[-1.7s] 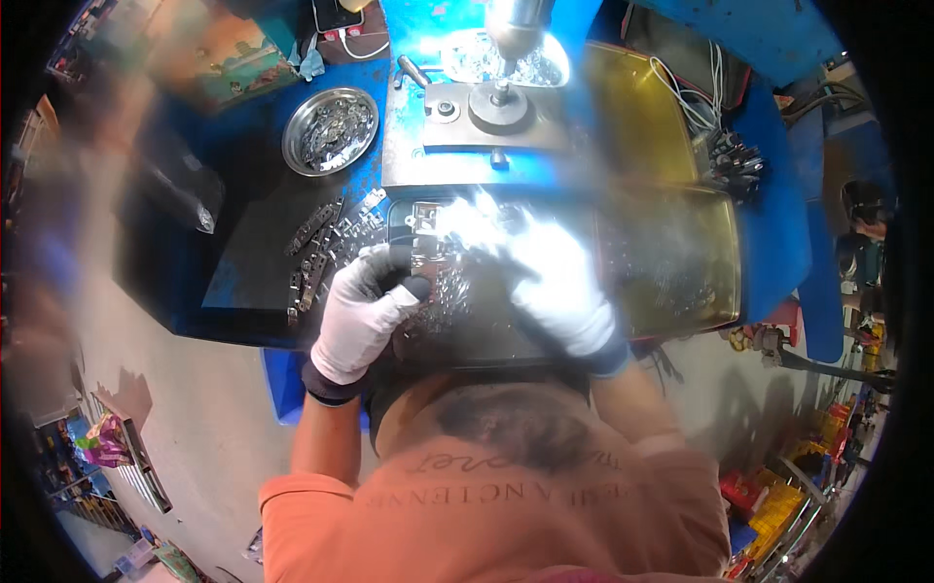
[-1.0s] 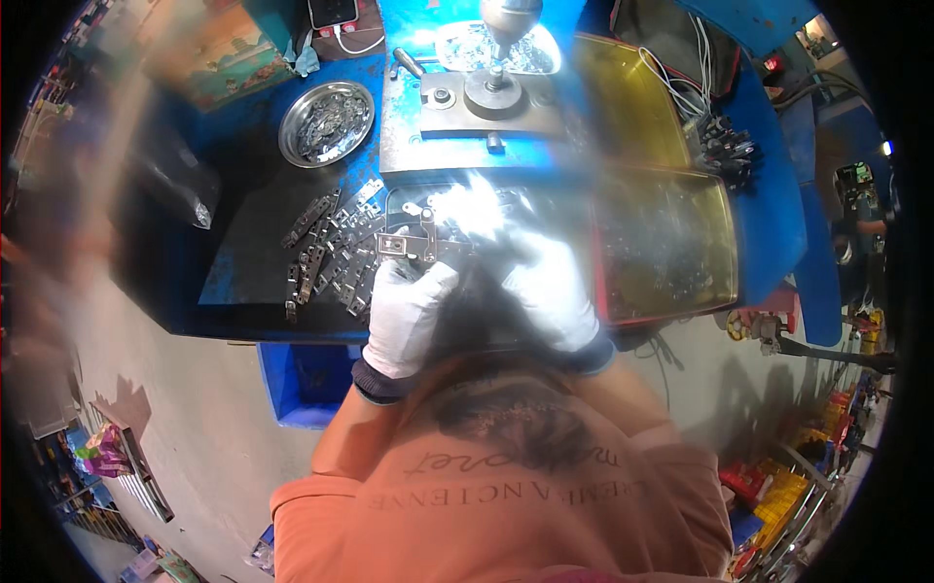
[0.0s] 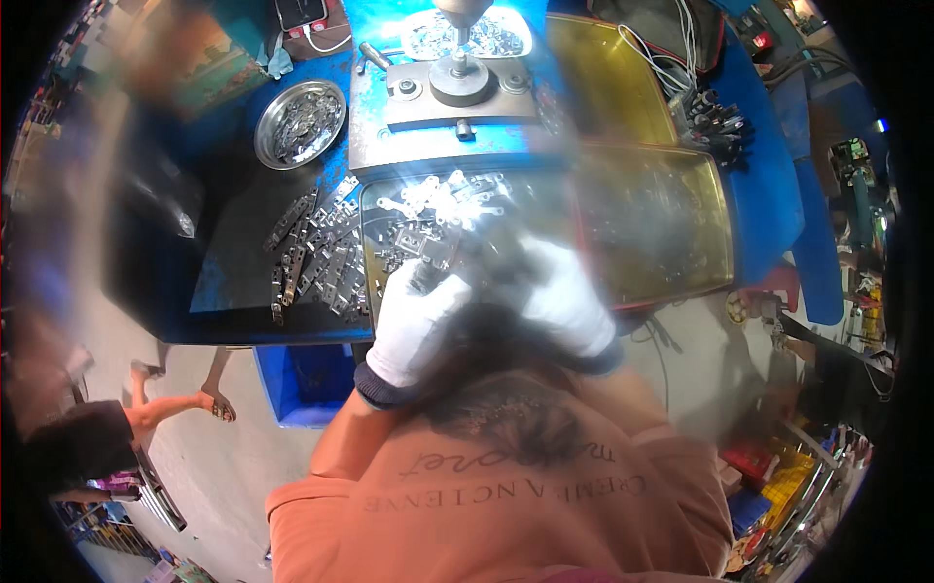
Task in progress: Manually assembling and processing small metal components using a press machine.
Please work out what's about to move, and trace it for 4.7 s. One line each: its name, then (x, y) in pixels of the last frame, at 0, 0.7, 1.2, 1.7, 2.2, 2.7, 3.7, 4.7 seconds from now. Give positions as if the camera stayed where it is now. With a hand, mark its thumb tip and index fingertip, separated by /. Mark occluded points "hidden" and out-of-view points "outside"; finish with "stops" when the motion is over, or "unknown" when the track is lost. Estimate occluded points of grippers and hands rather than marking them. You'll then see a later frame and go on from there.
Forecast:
metal hinge assembly: (426, 245) (402, 222) (419, 233) (454, 219) (448, 215) (423, 220) (430, 161) (452, 55)
left hand: (468, 273)/(472, 254) (442, 230)/(447, 228) (463, 249)/(469, 246) (500, 240)/(500, 221) (489, 226)/(487, 219) (466, 239)/(463, 227) (459, 165)/(461, 165) (446, 61)/(446, 57)
right hand: (497, 281)/(493, 261) (507, 232)/(512, 212) (504, 250)/(498, 229) (593, 118)/(590, 107) (571, 102)/(573, 101) (625, 90)/(619, 72) (532, 163)/(538, 142) (501, 34)/(499, 27)

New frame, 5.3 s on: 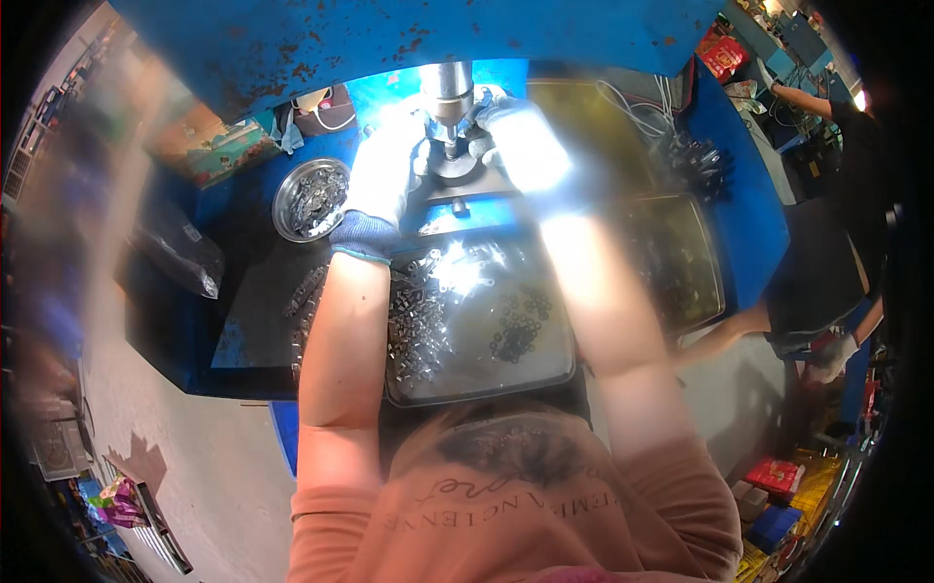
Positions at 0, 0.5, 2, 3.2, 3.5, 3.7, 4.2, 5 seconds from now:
metal hinge assembly: (442, 138) (314, 224) (437, 310) (408, 308) (369, 345) (383, 352) (403, 322) (453, 332)
flat metal link arm: hidden hidden (463, 312) (445, 344) (440, 352) (448, 373) (467, 372) (491, 364)
left hand: (408, 116)/(421, 125) (315, 227)/(331, 217) (443, 319)/(436, 300) (450, 338)/(436, 311) (415, 364)/(404, 345) (418, 380)/(407, 355) (426, 346)/(430, 323) (476, 362)/(479, 346)
right hand: (470, 110)/(467, 110) (481, 337)/(476, 325) (458, 338)/(448, 326) (482, 349)/(464, 339) (509, 341)/(510, 326) (480, 353)/(473, 337) (478, 325)/(477, 317) (547, 322)/(545, 306)

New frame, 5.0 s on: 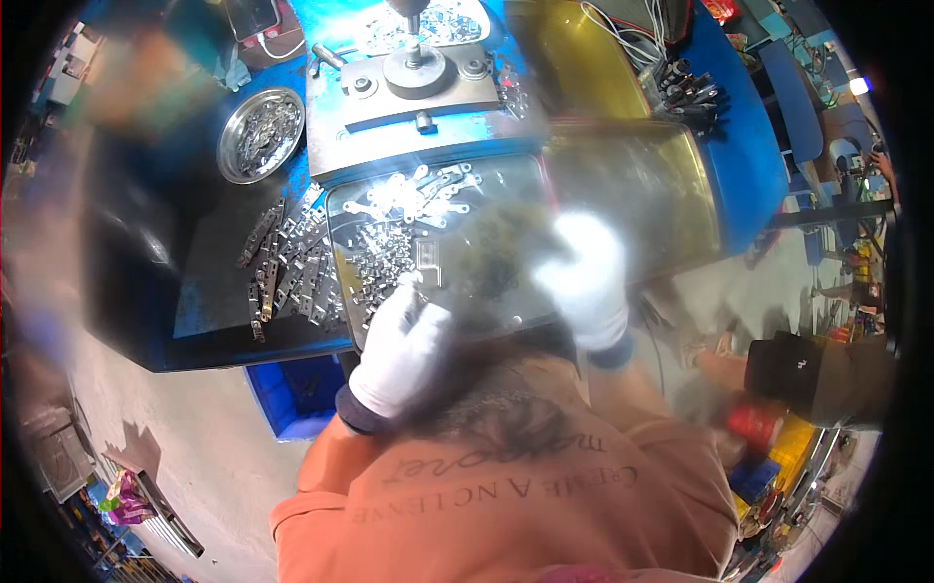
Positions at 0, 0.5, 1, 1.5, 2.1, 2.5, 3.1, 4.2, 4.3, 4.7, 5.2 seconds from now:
metal hinge assembly: (428, 268) (423, 235) (430, 236) (421, 243) (432, 233) (409, 232) (427, 227) (440, 249) stops
flat metal link arm: (472, 304) (487, 298) (491, 293) (494, 290) (496, 286) (463, 279) (483, 279) hidden hidden hidden hidden
left hand: (455, 303)/(458, 284) (445, 269)/(447, 248) (452, 259)/(456, 238) (433, 251)/(440, 232) (443, 250)/(448, 238) (418, 244)/(422, 228) (435, 244)/(444, 229) (458, 259)/(451, 224) (454, 261)/(450, 228) (464, 265)/(460, 247) (461, 262)/(459, 244)
right hand: (535, 256)/(534, 239) (510, 229)/(515, 217) (490, 246)/(489, 233) (476, 293)/(477, 282) (610, 215)/(612, 199) (598, 205)/(600, 185) (546, 282)/(564, 261) (481, 333)/(481, 317) (482, 317)/(492, 295) (484, 304)/(486, 255) (500, 289)/(494, 259)

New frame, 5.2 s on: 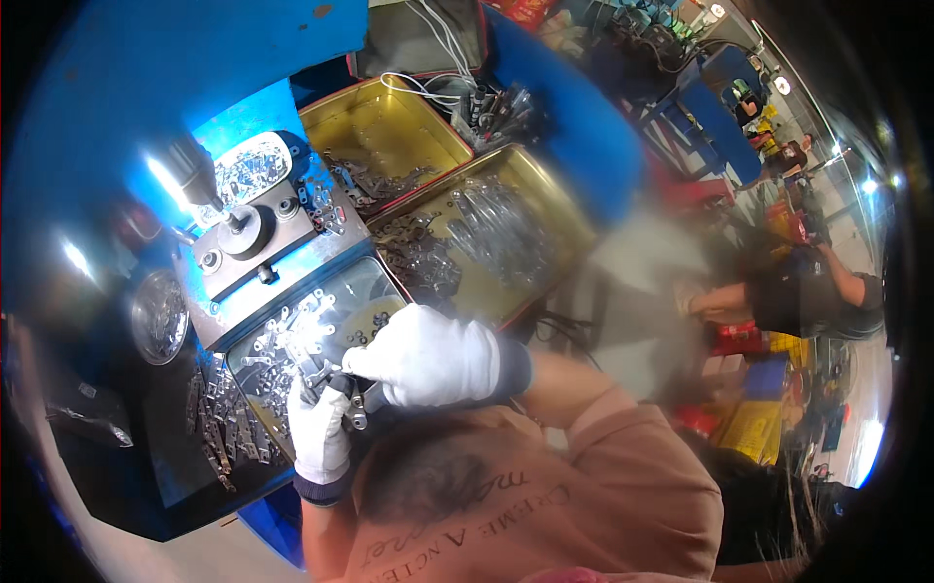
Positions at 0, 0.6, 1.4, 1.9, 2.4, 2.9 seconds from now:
metal hinge assembly: (321, 379) (326, 376) (335, 389) (259, 293) (237, 231) (232, 234)
flat metal link arm: hidden hidden hidden (288, 299) (260, 242) (254, 240)
left hand: (340, 376)/(335, 360) (352, 373)/(343, 346) (352, 380)/(347, 367) (261, 293)/(264, 264) (235, 236)/(231, 217) (229, 224)/(227, 213)
right hand: (381, 385)/(362, 364) (370, 410)/(353, 358) (371, 402)/(372, 365) (304, 289)/(290, 280) (268, 237)/(250, 218) (269, 241)/(257, 230)

